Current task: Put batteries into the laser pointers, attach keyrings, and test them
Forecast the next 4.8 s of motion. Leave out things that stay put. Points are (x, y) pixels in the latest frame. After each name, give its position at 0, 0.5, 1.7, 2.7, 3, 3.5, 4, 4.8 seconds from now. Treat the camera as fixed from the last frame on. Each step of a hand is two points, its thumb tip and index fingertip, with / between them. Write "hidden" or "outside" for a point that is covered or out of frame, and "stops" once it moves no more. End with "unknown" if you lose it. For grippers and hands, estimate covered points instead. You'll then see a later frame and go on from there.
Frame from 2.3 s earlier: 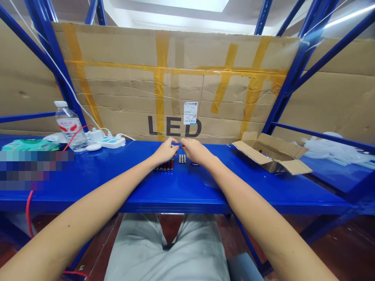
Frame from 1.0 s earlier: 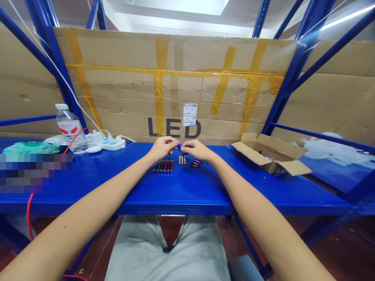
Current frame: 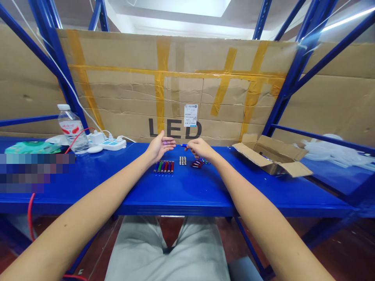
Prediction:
left hand: (163, 130)/(174, 138) (162, 130)/(175, 138) (163, 131)/(174, 138) (164, 131)/(175, 139) (165, 131)/(175, 139) (165, 131)/(175, 139) (164, 130)/(174, 139) (156, 123)/(172, 130)

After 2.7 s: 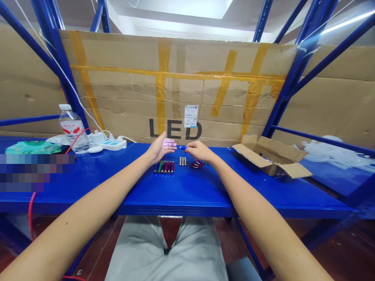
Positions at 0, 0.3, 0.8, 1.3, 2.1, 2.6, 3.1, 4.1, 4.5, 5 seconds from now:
left hand: (165, 131)/(175, 140) (165, 131)/(175, 140) (165, 131)/(175, 139) (165, 131)/(174, 139) (156, 124)/(172, 131) (157, 125)/(173, 133) (156, 126)/(173, 134) (161, 127)/(173, 136) (176, 147)/(179, 147) (179, 148)/(181, 148)
right hand: (186, 150)/(185, 154) (186, 149)/(185, 152) (188, 148)/(188, 154) (187, 149)/(188, 154) (186, 150)/(186, 155) (188, 151)/(189, 154) (187, 149)/(189, 153) (190, 145)/(190, 150) (184, 151)/(178, 150) (186, 149)/(182, 147)

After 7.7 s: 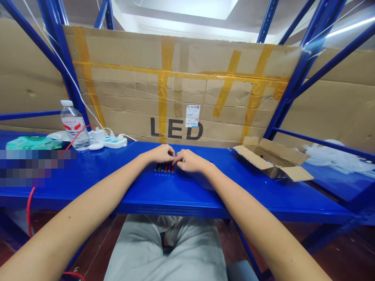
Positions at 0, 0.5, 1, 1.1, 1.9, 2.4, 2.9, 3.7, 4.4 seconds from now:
red laser pointer: (175, 162) (184, 179) (198, 181) (198, 182) (197, 173) (193, 169) (190, 163) stops
left hand: (174, 160)/(174, 161) (176, 157)/(176, 159) (182, 161)/(182, 163) (181, 162)/(182, 164) (177, 162)/(182, 165) (178, 166)/(180, 166) (177, 167)/(178, 167) (183, 156)/(186, 156) (184, 157)/(187, 157)
right hand: (181, 163)/(172, 167) (182, 174)/(184, 176) (191, 181)/(193, 176) (191, 182)/(194, 176) (191, 169)/(195, 169) (189, 164)/(191, 164) (187, 159)/(188, 159) stops

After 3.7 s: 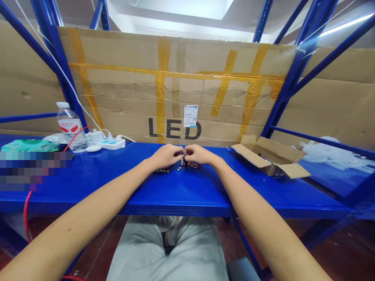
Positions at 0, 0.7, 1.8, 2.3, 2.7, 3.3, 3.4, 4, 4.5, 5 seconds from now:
left hand: (182, 155)/(185, 156) (182, 157)/(186, 157) (183, 168)/(180, 169) (177, 170)/(180, 173) (181, 172)/(183, 172) (182, 172)/(184, 173) (181, 172)/(184, 173) (183, 171)/(183, 172) (182, 169)/(182, 170) (181, 168)/(182, 170)
right hand: (187, 160)/(186, 158) (187, 161)/(186, 157) (193, 171)/(186, 168) (193, 173)/(187, 169) (193, 172)/(187, 169) (194, 172)/(190, 168) (194, 172)/(190, 168) (195, 171)/(193, 165) stops

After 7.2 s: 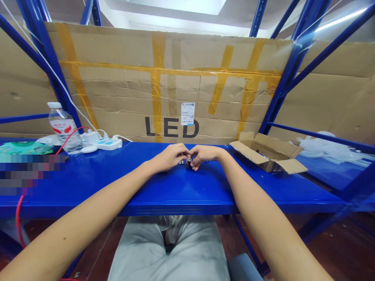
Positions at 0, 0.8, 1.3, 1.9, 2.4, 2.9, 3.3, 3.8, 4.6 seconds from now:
red laser pointer: (190, 159) (191, 159) (188, 159) (187, 160) (187, 159) (184, 152) (181, 147) stops
left hand: (187, 157)/(191, 157) (187, 157)/(191, 160) (184, 153)/(187, 155) (170, 160)/(174, 160) (182, 155)/(186, 153) (182, 151)/(184, 150) (180, 147)/(179, 146) (179, 149)/(179, 151) (179, 147)/(180, 150)
right hand: (192, 169)/(189, 164) (190, 169)/(187, 164) (190, 169)/(188, 164) (190, 168)/(188, 163) (189, 167)/(187, 164) (184, 157)/(183, 158) (181, 151)/(180, 151) (181, 151)/(183, 150) (181, 149)/(183, 150)

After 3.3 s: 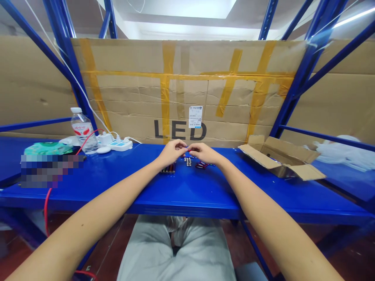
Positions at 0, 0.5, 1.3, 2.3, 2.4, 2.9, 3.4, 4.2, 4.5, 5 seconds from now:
red laser pointer: (189, 149) (189, 150) (189, 150) (190, 150) (190, 151) (190, 152) (192, 144) (188, 152) (189, 145) (179, 146)
left hand: (188, 150)/(187, 148) (187, 151)/(187, 153) (187, 150)/(188, 153) (187, 151)/(189, 153) (188, 151)/(189, 154) (188, 152)/(189, 155) (188, 150)/(188, 154) (191, 155)/(190, 152) (186, 142)/(184, 142) (184, 142)/(186, 141)
right hand: (189, 154)/(188, 153) (189, 153)/(191, 152) (189, 151)/(191, 152) (188, 154)/(191, 153) (189, 154)/(191, 154) (190, 154)/(191, 157) (191, 141)/(191, 143) (189, 151)/(193, 152) (197, 157)/(198, 158) (195, 160)/(198, 162)

